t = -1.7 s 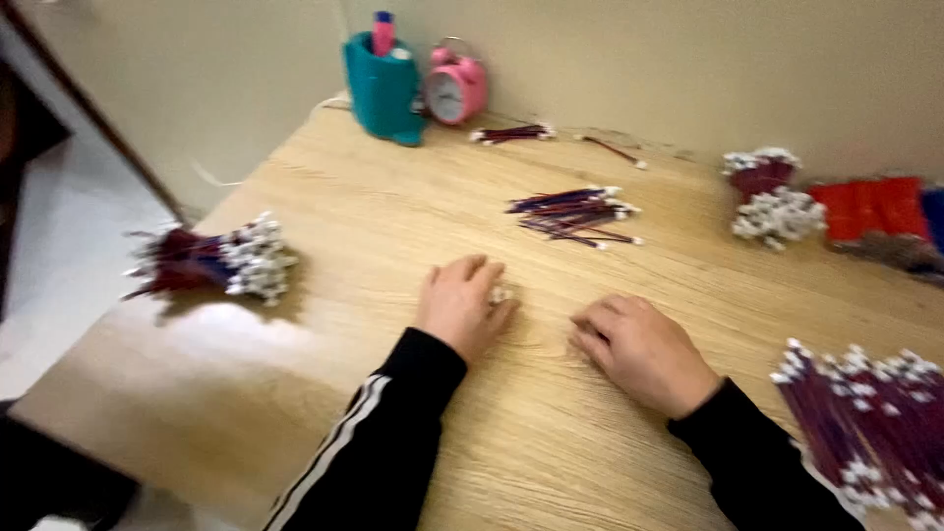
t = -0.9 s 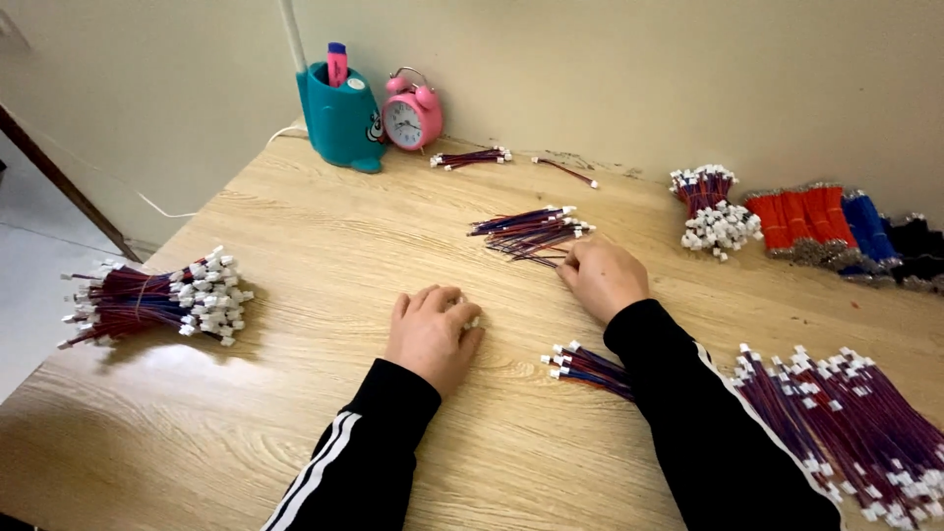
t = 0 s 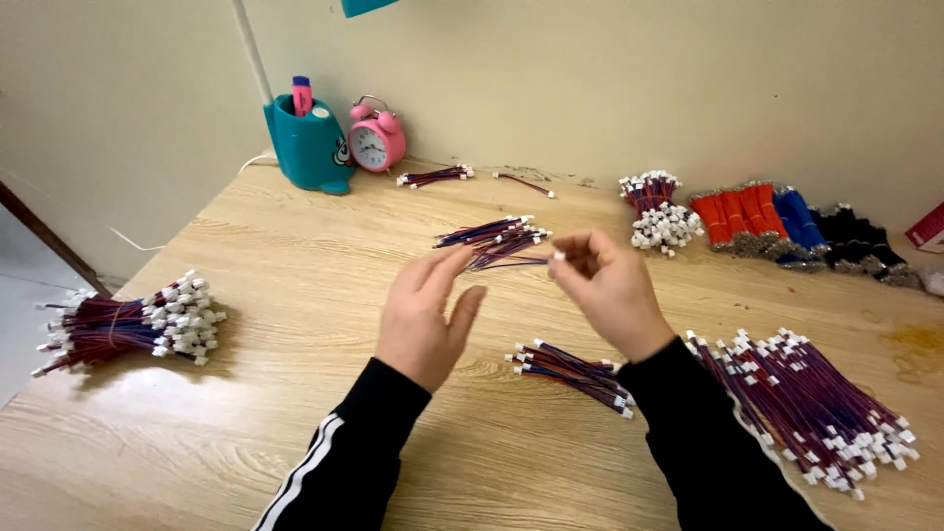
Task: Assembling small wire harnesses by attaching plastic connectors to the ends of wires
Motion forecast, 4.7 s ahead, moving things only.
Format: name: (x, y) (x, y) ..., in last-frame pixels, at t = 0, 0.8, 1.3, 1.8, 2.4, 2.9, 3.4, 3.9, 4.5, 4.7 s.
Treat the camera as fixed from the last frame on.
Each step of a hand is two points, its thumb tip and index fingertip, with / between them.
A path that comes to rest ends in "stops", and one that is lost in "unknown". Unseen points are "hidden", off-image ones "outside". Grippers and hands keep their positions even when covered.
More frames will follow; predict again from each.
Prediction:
red and blue wire pair: (513, 261) (522, 294) (488, 312) (487, 306) (484, 309) (488, 310) (485, 327) (484, 328) (493, 326) (493, 324)
small white plastic connector: hidden hidden hidden hidden hidden hidden hidden (439, 325) (468, 314) (470, 314)
left hand: (477, 288)/(474, 247) (468, 315)/(474, 313) (475, 310)/(481, 302) (465, 306)/(471, 308) (470, 306)/(475, 307) (465, 310)/(458, 282) (441, 334)/(436, 318) (439, 335)/(437, 325) (467, 321)/(468, 301) (469, 321)/(470, 304)
right hand: (551, 270)/(553, 248) (559, 286)/(559, 257) (491, 315)/(495, 322) (495, 306)/(488, 314) (489, 307)/(484, 308) (491, 306)/(489, 311) (486, 322)/(484, 326) (482, 321)/(483, 326) (492, 319)/(492, 324) (492, 316)/(490, 322)

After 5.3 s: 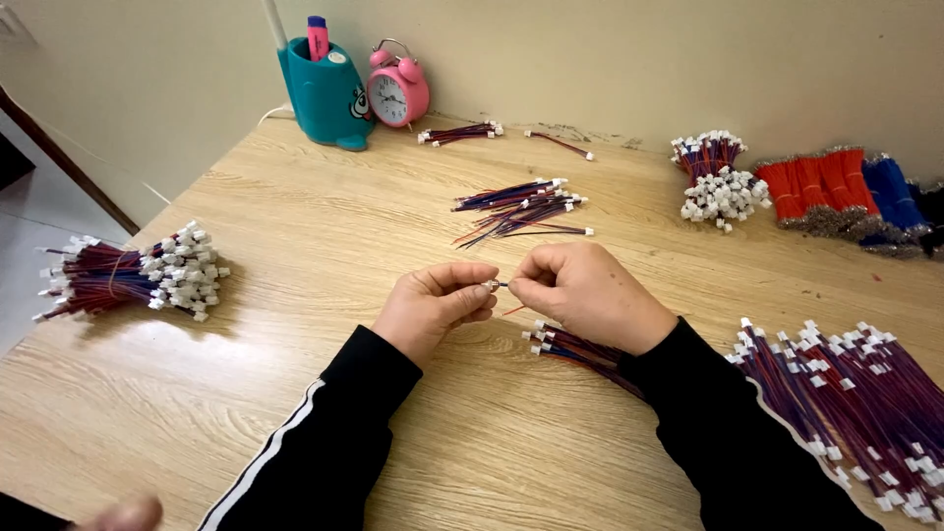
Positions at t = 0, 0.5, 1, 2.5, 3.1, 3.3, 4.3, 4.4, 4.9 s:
red and blue wire pair: (515, 296) (513, 297) (497, 288) (513, 280) (513, 282) (516, 283) (566, 300) (587, 327) (586, 342)
small white plastic connector: (491, 285) (491, 287) hidden (491, 279) (490, 282) (488, 281) (540, 295) (557, 315) (533, 326)
left hand: (487, 292)/(490, 271) (489, 295)/(492, 274) (485, 298)/(489, 286) (487, 282)/(494, 269) (486, 284)/(491, 272) (484, 284)/(490, 272) (496, 285)/(500, 264) (476, 274)/(481, 252) (472, 277)/(481, 249)
right hand: (513, 287)/(516, 296) (511, 287)/(517, 293) (506, 284)/(510, 294) (511, 283)/(525, 290) (514, 284)/(528, 291) (510, 284)/(523, 290) (553, 299)/(568, 302) (572, 322)/(583, 324) (579, 234)/(589, 217)

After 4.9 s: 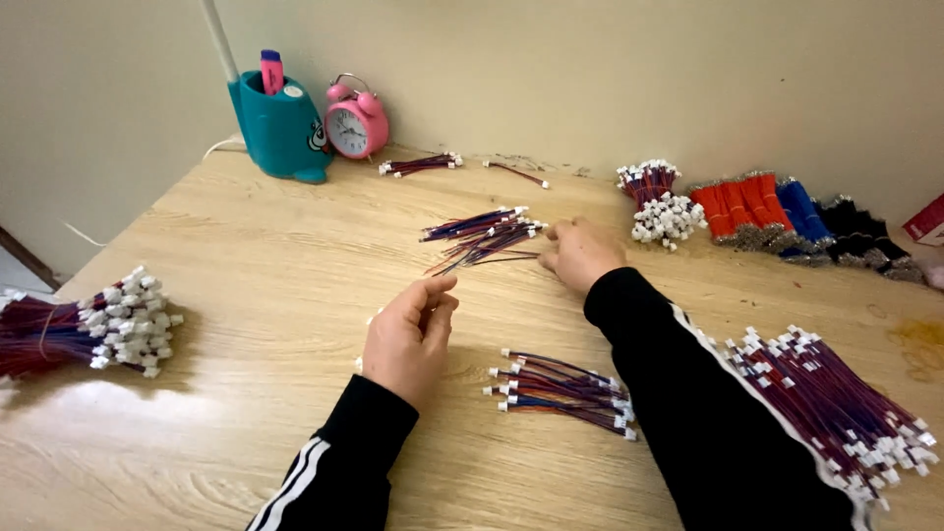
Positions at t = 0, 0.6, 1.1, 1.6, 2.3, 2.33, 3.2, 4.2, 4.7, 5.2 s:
red and blue wire pair: (504, 258) (550, 237) (478, 330) (529, 296) (497, 322) (499, 319) (493, 324) (510, 336) stops
left hand: (445, 308)/(453, 281) (444, 310)/(448, 280) (485, 332)/(480, 272) (475, 312)/(478, 314) (489, 321)/(490, 317) (488, 320)/(488, 315) (477, 317)/(480, 317) (422, 312)/(411, 316) (434, 303)/(424, 312) (468, 313)/(469, 299)
right hand: (541, 260)/(549, 242) (572, 230)/(574, 226) (504, 322)/(510, 319) (581, 279)/(581, 265) (506, 323)/(502, 328) (508, 322)/(505, 327) (504, 326)/(494, 323) (509, 330)/(522, 350) (511, 324)/(512, 334) (507, 322)/(510, 332)

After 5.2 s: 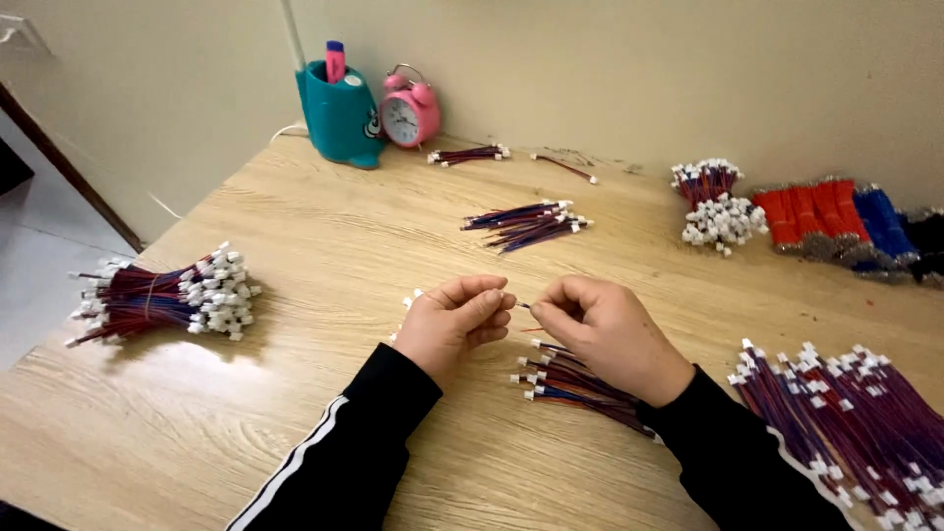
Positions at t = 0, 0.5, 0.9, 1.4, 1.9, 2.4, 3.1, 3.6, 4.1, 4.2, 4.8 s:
red and blue wire pair: (534, 317) (527, 317) (541, 313) (540, 320) (536, 324) (543, 334) (539, 324) stops
small white plastic connector: (503, 296) (501, 291) (502, 297) (507, 307) (509, 310) stops
left hand: (500, 297)/(503, 284) (499, 298)/(503, 277) (497, 304)/(503, 287) (500, 312)/(508, 296) (503, 316)/(511, 300) (507, 320)/(513, 304) (506, 321)/(513, 304) (507, 318)/(513, 304) (508, 316)/(515, 302) (506, 314)/(512, 296) (511, 313)/(512, 315)

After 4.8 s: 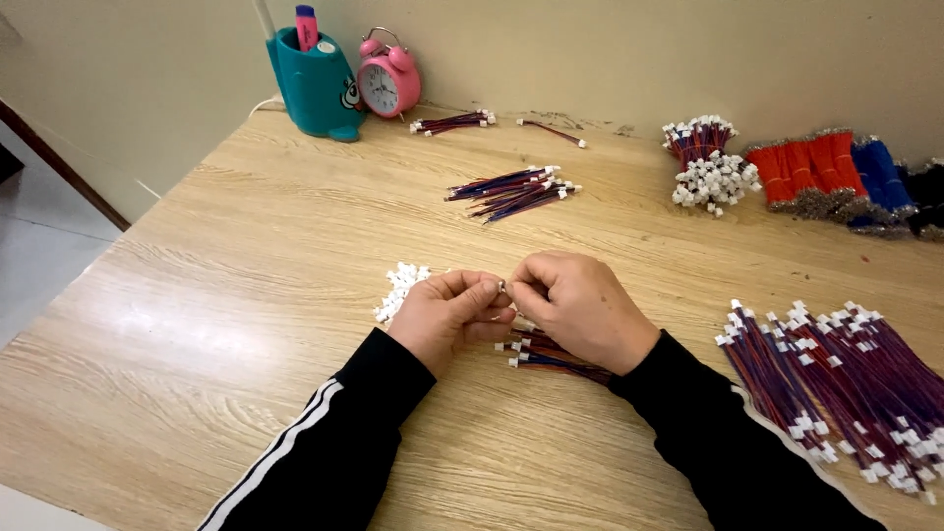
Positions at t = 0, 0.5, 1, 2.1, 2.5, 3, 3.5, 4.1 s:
red and blue wire pair: (510, 294) (500, 286) (491, 283) (543, 313) (529, 326) stops
red and blue wire pair: hidden hidden hidden hidden (521, 202) (517, 199) (530, 226) (515, 279)
small white plastic connector: (500, 285) (489, 280) (489, 278) (520, 311) (516, 315) (511, 322) (504, 330) (504, 330)
left hand: (497, 285)/(499, 288) (486, 277)/(484, 269) (483, 279)/(487, 263) (517, 310)/(525, 300) (567, 379)/(560, 327) (556, 356)/(550, 310) (495, 273)/(489, 232) (509, 290)/(512, 273)
right hand: (508, 285)/(516, 296) (500, 290)/(499, 291) (508, 280)/(516, 289) (556, 297)/(552, 302) (554, 183)/(543, 185) (547, 193)/(541, 196) (579, 229)/(570, 223) (543, 272)/(528, 264)

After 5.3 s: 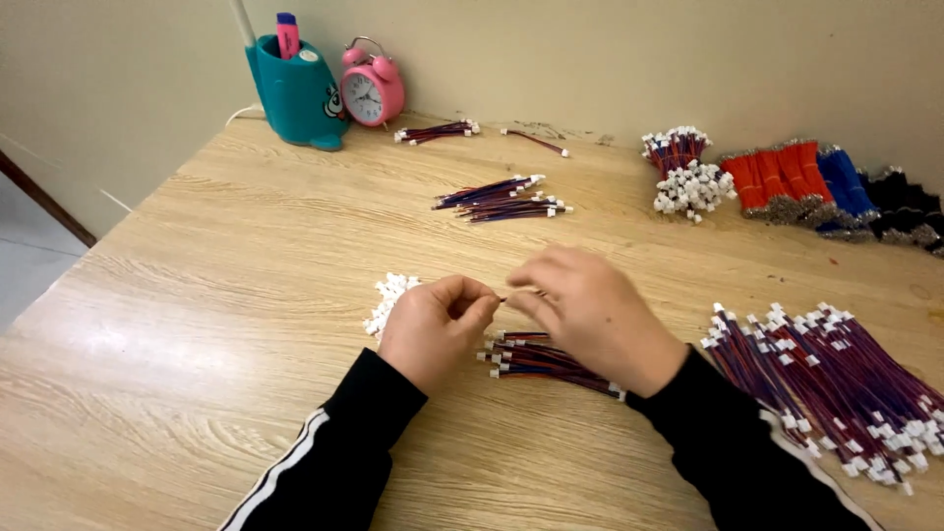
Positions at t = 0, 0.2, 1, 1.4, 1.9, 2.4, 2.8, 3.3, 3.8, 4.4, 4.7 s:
red and blue wire pair: (501, 299) (506, 303) (504, 288) (501, 288) (503, 290) (525, 292) (519, 300) (519, 302) (523, 295) (519, 300) (518, 301)
left hand: (493, 307)/(494, 305) (500, 302)/(501, 299) (486, 288)/(492, 294) (486, 285)/(492, 293) (481, 275)/(487, 278) (428, 249)/(437, 249) (446, 292)/(438, 273) (473, 288)/(473, 274) (491, 286)/(496, 269) (490, 294)/(492, 279) (490, 294)/(491, 279)
right hand: (510, 296)/(508, 287) (512, 302)/(512, 307) (522, 289)/(512, 282) (510, 285)/(505, 288) (518, 286)/(514, 291) (532, 281)/(527, 284) (523, 290)/(522, 296) (522, 290)/(521, 296) (527, 283)/(524, 290) (524, 287)/(525, 295) (524, 291)/(525, 296)

